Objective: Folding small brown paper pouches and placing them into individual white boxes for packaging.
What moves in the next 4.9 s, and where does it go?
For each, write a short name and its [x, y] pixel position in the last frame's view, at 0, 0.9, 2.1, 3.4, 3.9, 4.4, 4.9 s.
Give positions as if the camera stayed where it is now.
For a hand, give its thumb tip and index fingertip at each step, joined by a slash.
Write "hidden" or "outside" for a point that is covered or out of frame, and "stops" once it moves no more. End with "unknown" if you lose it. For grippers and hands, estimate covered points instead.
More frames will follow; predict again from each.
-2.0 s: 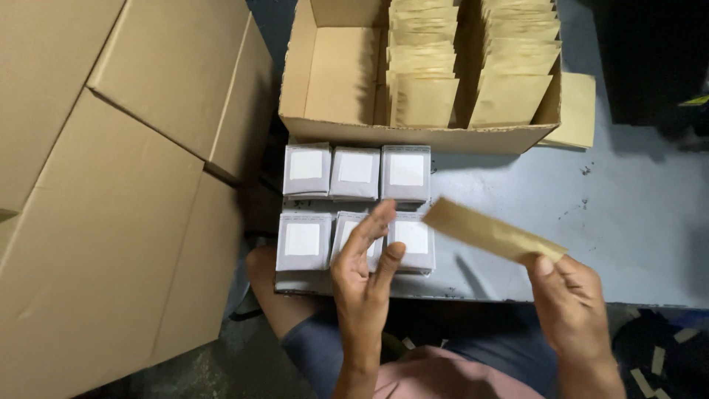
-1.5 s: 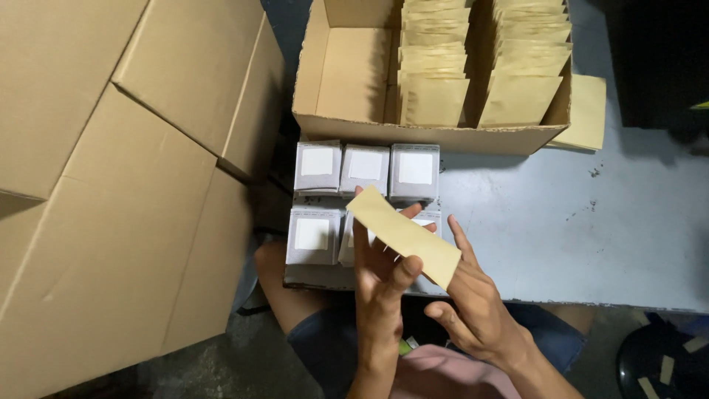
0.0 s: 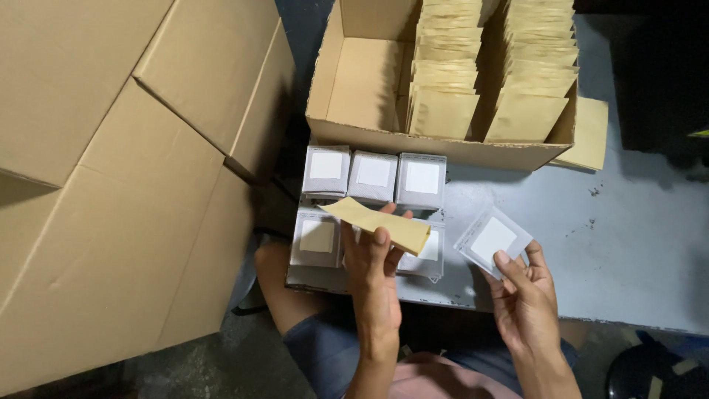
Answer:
brown paper pouch: [377, 224] [409, 229] [432, 236] [439, 248] [473, 266] [504, 240] [484, 231]
white square sachet: [493, 242] [482, 258] hidden hidden hidden hidden hidden
left hand: [380, 233]/[354, 200] [428, 237]/[361, 209] [456, 238]/[388, 202] [419, 224]/[427, 215] [467, 242]/[472, 238] [486, 272]/[440, 295] [460, 230]/[447, 223]
right hand: [499, 254]/[517, 235] [479, 266]/[482, 257] [472, 261]/[493, 218] [466, 280]/[446, 302] [494, 261]/[473, 239] [543, 215]/[530, 213] [506, 214]/[510, 201]

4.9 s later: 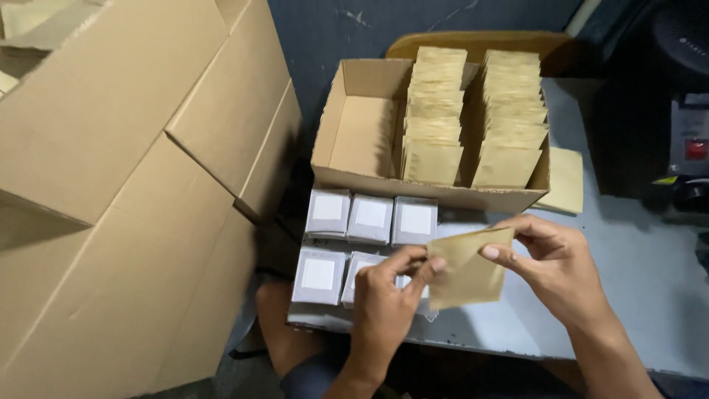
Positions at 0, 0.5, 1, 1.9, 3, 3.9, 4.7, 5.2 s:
brown paper pouch: [469, 267] [409, 113] [372, 69] [366, 68] [373, 72] stops
brown paper pouch: [564, 181] [564, 181] [564, 181] [564, 181] [564, 181] [575, 175] [492, 295] [489, 313]
left hand: [444, 265]/[434, 259] [378, 100]/[374, 95] [344, 60]/[347, 50] [347, 63]/[348, 57] [375, 185]/[371, 157] [449, 285]/[441, 252] [467, 284]/[468, 287] [470, 294]/[456, 304]
right hand: [485, 252]/[488, 240] [434, 98]/[447, 95] [399, 51]/[393, 42] [390, 47]/[383, 39] [615, 146]/[610, 131] [579, 197]/[576, 185] [527, 280]/[513, 279] [508, 308]/[506, 307]

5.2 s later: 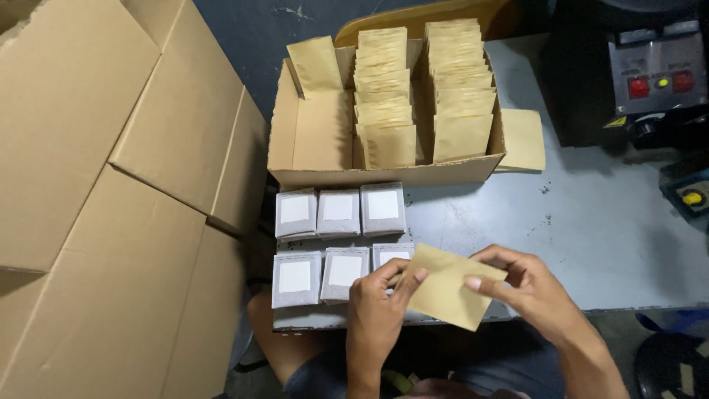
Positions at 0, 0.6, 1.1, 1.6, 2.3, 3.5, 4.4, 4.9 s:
brown paper pouch: [451, 287] [456, 266] [440, 257] [434, 267] [437, 272] [462, 278] [430, 279] [416, 248]
left hand: [428, 271]/[418, 284] [430, 278]/[426, 272] [408, 269]/[386, 245] [397, 266]/[396, 264] [404, 274]/[401, 266] [412, 295]/[403, 276] [373, 275]/[373, 271] [379, 285]/[334, 225]
right hand: [469, 278]/[469, 278] [476, 253]/[480, 259] [495, 248]/[491, 227] [473, 274]/[491, 264] [473, 267]/[472, 275] [514, 263]/[485, 283] [471, 273]/[448, 270] [425, 302]/[429, 248]

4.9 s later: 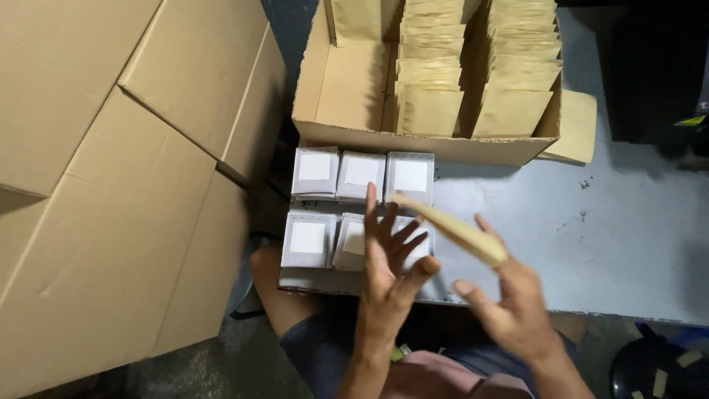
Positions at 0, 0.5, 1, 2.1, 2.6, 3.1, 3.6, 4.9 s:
brown paper pouch: [452, 227] [374, 234] [321, 237] [380, 238] [397, 244] [404, 243] [409, 245] [470, 259]
white square sachet: [415, 244] [415, 244] [411, 244] [481, 255] [472, 262] [459, 257] hidden hidden
left hand: [426, 266]/[371, 189] [383, 247]/[319, 198] [325, 247]/[268, 216] [381, 242]/[332, 215] [412, 252]/[339, 216] [414, 245]/[358, 217] [415, 248]/[366, 220] [458, 258]/[452, 247]
right hand: [458, 287]/[469, 230] [427, 281]/[427, 260] [404, 280]/[396, 253] [474, 260]/[494, 257] [460, 264]/[467, 259] [463, 266]/[483, 256] [449, 275]/[494, 256] [485, 251]/[477, 259]

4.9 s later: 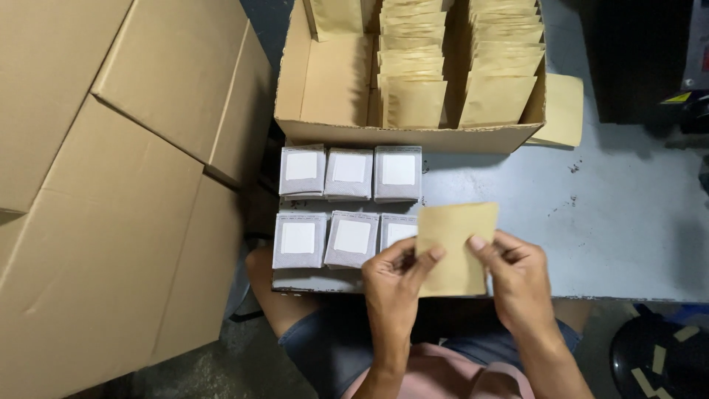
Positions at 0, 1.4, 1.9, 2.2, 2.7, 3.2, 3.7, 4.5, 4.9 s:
brown paper pouch: [455, 249] [456, 261] [456, 261] [430, 207] [334, 15] [326, 0] stops
left hand: [443, 249]/[437, 239] [424, 262]/[417, 245] [425, 257]/[425, 252] [391, 209]/[388, 198] outside outside outside outside [309, 39]/[292, 0]
right hand: [470, 240]/[463, 250] [486, 265]/[464, 239] [483, 238]/[472, 247] [461, 213]/[458, 201] outside outside outside outside outside

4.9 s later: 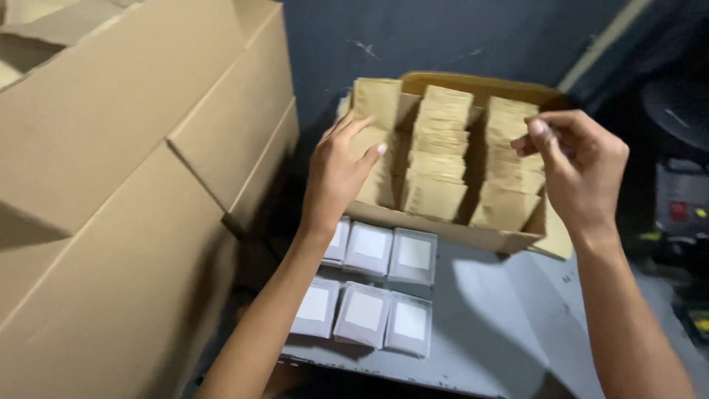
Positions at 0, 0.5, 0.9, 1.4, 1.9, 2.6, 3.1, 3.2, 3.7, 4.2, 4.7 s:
brown paper pouch: [557, 235] [573, 222] [570, 221] [569, 228] [631, 299] [516, 334] [524, 348] [529, 342] [521, 357] [490, 345] [482, 344]
left hand: [381, 147]/[373, 118] [434, 271]/[424, 234] [454, 310]/[444, 271] [468, 362]/[459, 317] outside/[482, 348] [496, 347]/[485, 339] [500, 360]/[500, 349] [500, 375]/[496, 340] [492, 360]/[465, 324] [469, 345]/[451, 315] [461, 350]/[447, 334]
right hand: [530, 121]/[528, 126] [570, 245]/[573, 230] [562, 253]/[557, 236] [553, 260]/[553, 251] [670, 320]/[662, 321] [526, 352]/[526, 333] [532, 351]/[538, 328] [535, 349]/[542, 321] [575, 342]/[538, 322] [516, 358]/[531, 344] [509, 357]/[519, 342]

